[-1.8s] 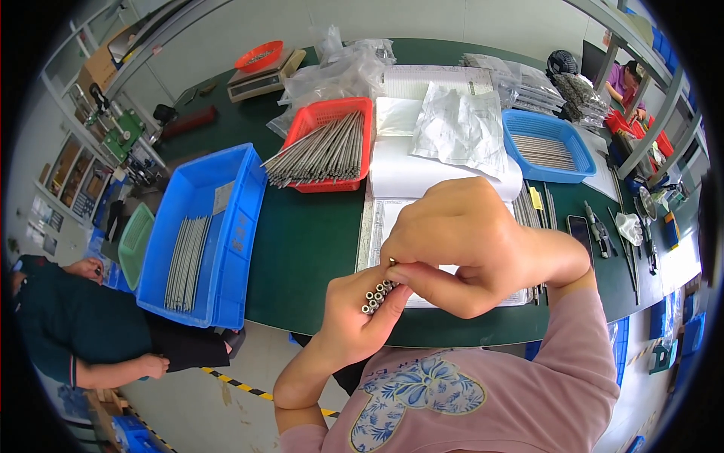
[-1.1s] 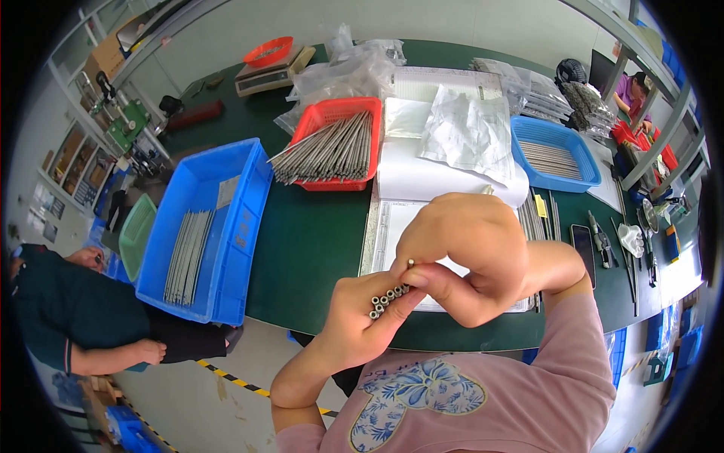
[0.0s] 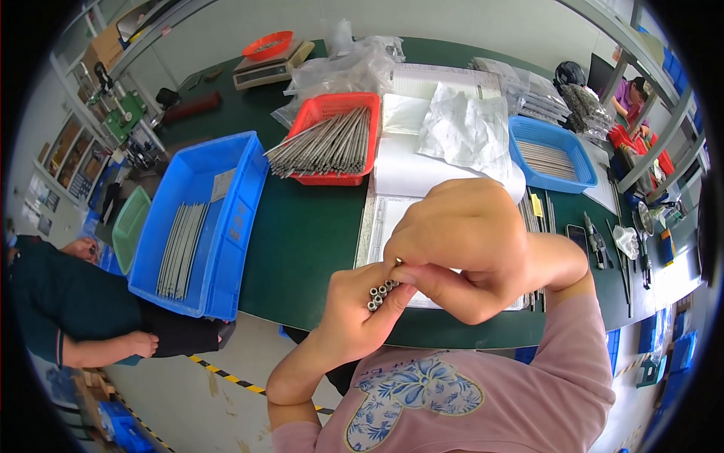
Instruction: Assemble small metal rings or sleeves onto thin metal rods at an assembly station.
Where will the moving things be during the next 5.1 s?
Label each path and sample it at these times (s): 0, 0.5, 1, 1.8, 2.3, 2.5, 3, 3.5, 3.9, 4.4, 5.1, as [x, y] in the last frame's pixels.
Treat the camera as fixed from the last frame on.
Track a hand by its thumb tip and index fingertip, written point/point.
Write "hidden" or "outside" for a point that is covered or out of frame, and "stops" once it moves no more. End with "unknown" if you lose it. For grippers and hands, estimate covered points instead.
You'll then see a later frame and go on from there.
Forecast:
bundle of thin metal tubes: [381, 293] [388, 286] [388, 285] [360, 285] [393, 271] [375, 275] [372, 290] [370, 286] [367, 291] [362, 290] [371, 297]
thin metal pin: [398, 262] [446, 226] hidden hidden hidden hidden [382, 242] [377, 264] [375, 261] [373, 257] [368, 260]
thin metal tube: hidden [417, 270] [425, 265] [338, 103] hidden hidden hidden hidden hidden hidden hidden
left hand: [415, 286]/[414, 274] [420, 285]/[428, 262] [412, 280]/[399, 215] [388, 274]/[397, 248] [412, 267]/[419, 248] [400, 266]/[413, 244] [403, 280]/[418, 264] [402, 278]/[410, 265] [404, 285]/[407, 273] [395, 280]/[396, 275] [407, 285]/[409, 274]
right hand: [411, 263]/[400, 263] [424, 246]/[423, 242] [405, 293]/[403, 272] [338, 108]/[335, 97] [360, 136]/[348, 123] [360, 144]/[346, 139] [386, 259]/[382, 241] [386, 252]/[388, 248] [394, 260]/[389, 258] [387, 262]/[388, 255] [381, 259]/[373, 258]

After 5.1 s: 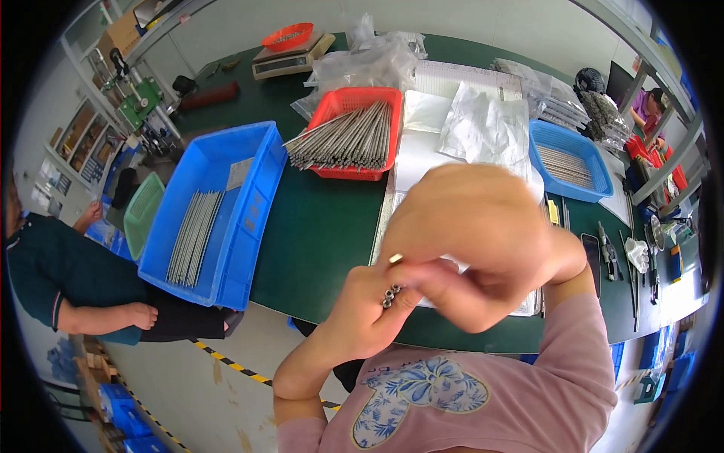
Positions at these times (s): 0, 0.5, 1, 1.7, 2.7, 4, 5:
bundle of thin metal tubes: [390, 296] [394, 285] [394, 283] [396, 284] [396, 289] [368, 279] [379, 273]
thin metal pin: [395, 259] [406, 235] [403, 237] [428, 243] [405, 253] hidden [404, 251]
left hand: [427, 286]/[428, 274] [424, 279]/[429, 273] [422, 277]/[425, 267] [425, 277]/[429, 264] [426, 280]/[429, 269] [405, 265]/[395, 243] [392, 276]/[404, 261]
right hand: [408, 259]/[401, 258] [407, 247]/[410, 248] [409, 247]/[409, 243] [425, 251]/[422, 251] [417, 270]/[412, 269] [400, 38]/[402, 31] [413, 235]/[408, 221]

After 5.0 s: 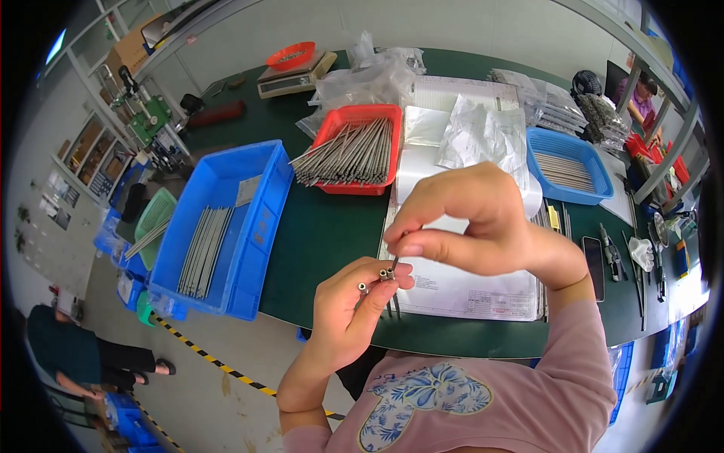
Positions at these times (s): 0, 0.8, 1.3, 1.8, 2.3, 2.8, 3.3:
thin metal pin: [397, 256] [391, 271] [397, 250] [391, 255] [393, 247] [394, 239] hidden
left hand: [391, 282]/[402, 268] [395, 285]/[400, 276] [400, 282]/[404, 274] [401, 281]/[404, 276] [401, 277]/[402, 269] [407, 282]/[409, 277] [402, 279]/[402, 272]
right hand: [405, 241]/[400, 228] [392, 254]/[398, 249] [391, 246]/[398, 237] [393, 249]/[395, 243] [394, 249]/[400, 246] [397, 254]/[413, 249] [409, 270]/[412, 259]

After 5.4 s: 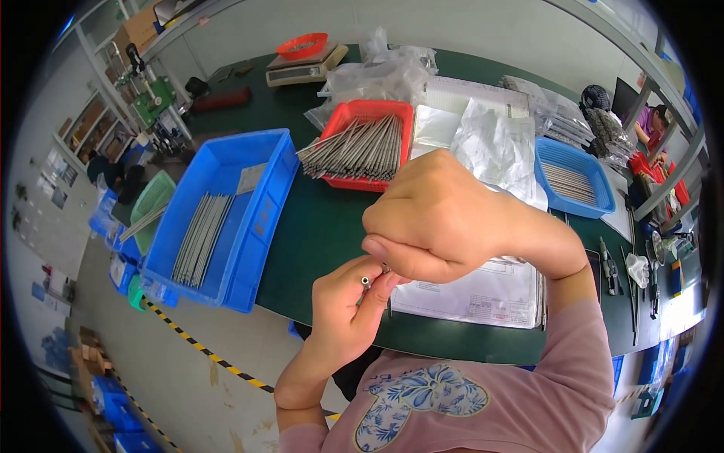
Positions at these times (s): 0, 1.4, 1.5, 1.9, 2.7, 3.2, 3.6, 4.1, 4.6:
bundle of thin metal tubes: [369, 281] [378, 282] [379, 281] [384, 277] [310, 141] [358, 135] hidden hidden hidden
thin metal pin: hidden hidden hidden [410, 233] [452, 288] [450, 293] [437, 296] [451, 295] [460, 288]
left hand: [396, 274]/[399, 272] [400, 280]/[391, 285] [398, 279]/[389, 284] [407, 280]/[405, 272] [288, 145]/[309, 145] [318, 137]/[339, 137] [346, 170]/[345, 152] [320, 135]/[300, 134] [281, 153]/[298, 145]
right hand: [375, 245]/[415, 235] [369, 261]/[395, 254] [369, 267]/[390, 257] [397, 240]/[415, 230] [466, 282]/[470, 287] [458, 290]/[469, 289] [451, 292]/[459, 293] [459, 297]/[471, 294] [464, 293]/[476, 290]

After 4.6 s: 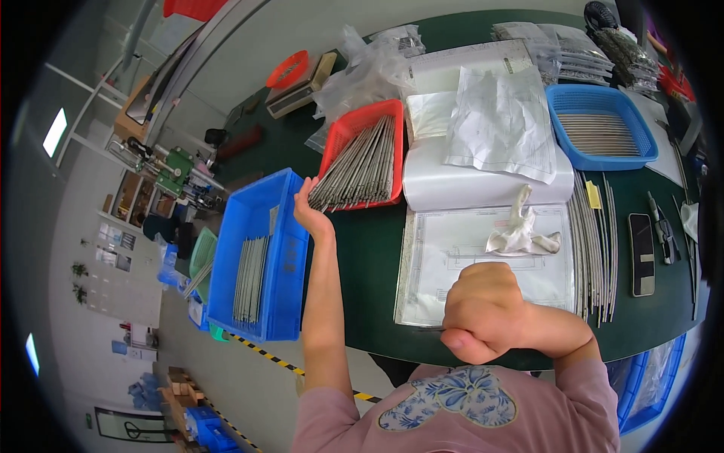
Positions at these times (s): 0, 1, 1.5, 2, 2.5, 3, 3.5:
thin metal pin: [431, 330] [352, 329] [350, 323] [361, 316] [361, 312] [362, 334] hidden
thin metal tube: hidden [397, 334] [388, 306] [392, 304] [396, 302] [395, 321] [372, 326]
left hand: [292, 193]/[308, 177] [427, 343]/[434, 315] [396, 317]/[403, 308] unknown
right hand: [433, 337]/[454, 328] [359, 328]/[383, 322] [340, 311]/[386, 307] [359, 295]/[391, 297] [353, 305]/[395, 298] [351, 325]/[390, 317] [449, 272]/[461, 284]

